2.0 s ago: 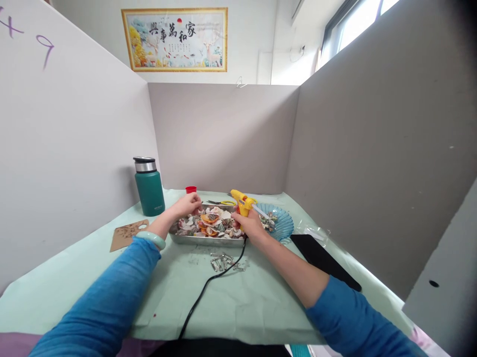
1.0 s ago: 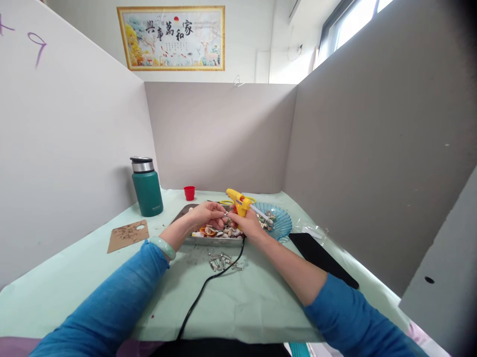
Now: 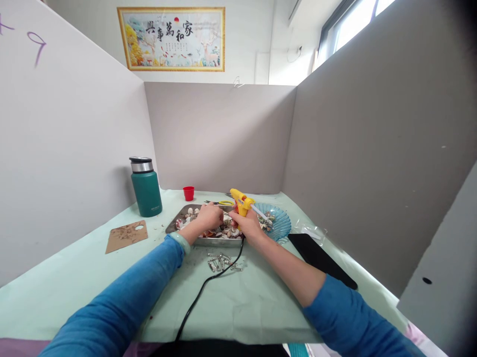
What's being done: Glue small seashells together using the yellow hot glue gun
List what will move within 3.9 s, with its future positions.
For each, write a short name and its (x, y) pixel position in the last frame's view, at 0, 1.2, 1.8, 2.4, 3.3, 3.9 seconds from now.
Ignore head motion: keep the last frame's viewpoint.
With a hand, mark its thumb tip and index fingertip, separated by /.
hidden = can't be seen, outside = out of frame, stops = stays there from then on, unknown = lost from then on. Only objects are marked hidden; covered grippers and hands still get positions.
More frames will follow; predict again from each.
left hand: (221, 221)/(221, 222) (222, 215)/(220, 213) (226, 212)/(224, 214) (216, 229)/(218, 231) (222, 221)/(219, 221) (227, 214)/(223, 215)

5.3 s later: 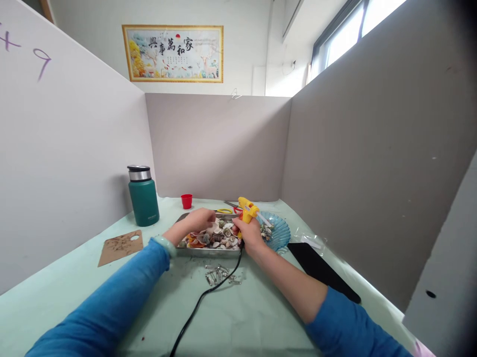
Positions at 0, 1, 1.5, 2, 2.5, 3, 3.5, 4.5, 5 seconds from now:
flat white seashell: hidden hidden (213, 213) (215, 221) (215, 225) (217, 226) (219, 227) (218, 244) (218, 244)
left hand: (210, 225)/(213, 223) (210, 216)/(212, 213) (210, 211)/(210, 210) (218, 223)/(213, 220) (218, 224)/(217, 224) (217, 230)/(218, 226) (221, 226)/(221, 226) (195, 230)/(194, 229) (194, 222)/(196, 222)

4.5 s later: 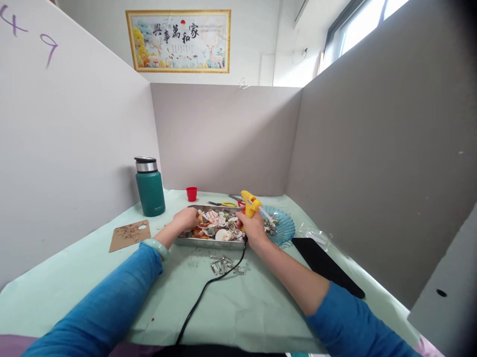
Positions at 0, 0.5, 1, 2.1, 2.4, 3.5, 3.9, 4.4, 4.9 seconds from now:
yellow-orange scallop shell: hidden (203, 213) (212, 211) (221, 234) stops
left hand: (200, 221)/(199, 220) (199, 213)/(201, 213) (210, 216)/(210, 209) (200, 220)/(201, 218) (202, 220)/(203, 218) (223, 212)/(222, 205) (225, 211)/(228, 204) (225, 214)/(224, 208) (227, 218)/(225, 211)

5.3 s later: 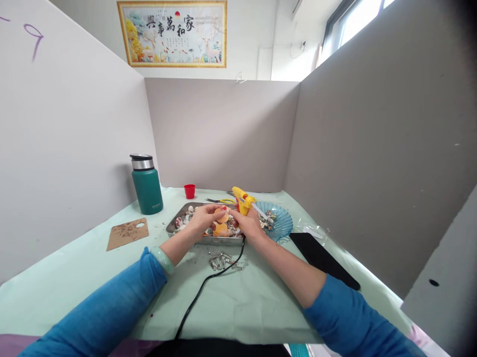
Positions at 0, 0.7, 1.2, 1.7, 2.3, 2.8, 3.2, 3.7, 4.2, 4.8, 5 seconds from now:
yellow hot glue gun: (243, 199) (243, 200) (242, 201) (241, 201) (243, 199) (239, 202) (236, 205) stops
peach-orange scallop shell: (222, 216) (223, 213) (223, 212) (222, 213) (216, 213) (210, 210) stops
left hand: (227, 212)/(226, 210) (229, 210)/(226, 208) (227, 210)/(226, 207) (227, 209)/(226, 207) (221, 204)/(221, 205) (214, 200)/(214, 201) (212, 201)/(211, 200) stops
right hand: (231, 210)/(235, 205) (231, 210)/(234, 206) (231, 210)/(234, 206) (230, 211)/(233, 206) (233, 207)/(232, 208) (230, 211)/(232, 225) stops

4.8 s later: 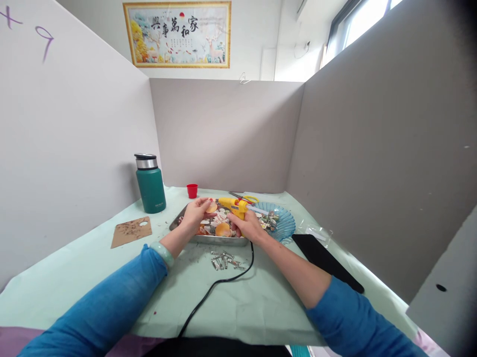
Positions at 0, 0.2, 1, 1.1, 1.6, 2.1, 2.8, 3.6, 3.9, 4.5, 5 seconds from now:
yellow hot glue gun: (236, 205) (236, 205) (236, 205) (235, 205) (234, 205) (248, 200) stops
peach-orange scallop shell: (212, 208) (212, 208) (212, 208) (211, 208) (210, 208) (218, 210) (224, 215) stops
left hand: (213, 200)/(212, 200) (214, 200)/(212, 200) (215, 200)/(212, 199) (214, 200)/(212, 199) (214, 201)/(212, 199) (223, 203)/(221, 202) (228, 209)/(227, 207) stops
right hand: (228, 214)/(232, 226) (227, 215)/(232, 226) (227, 214)/(232, 225) (227, 215)/(232, 225) (227, 215)/(232, 226) (232, 210)/(238, 204) (233, 210)/(238, 204) stops

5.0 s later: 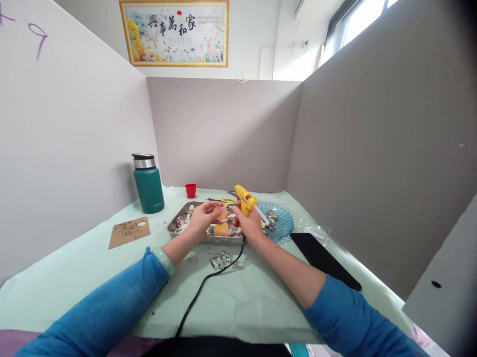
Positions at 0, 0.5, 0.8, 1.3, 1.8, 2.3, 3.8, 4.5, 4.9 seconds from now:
yellow hot glue gun: (246, 199) (247, 200) (246, 199) (246, 199) (245, 199) (241, 200) (237, 202) stops

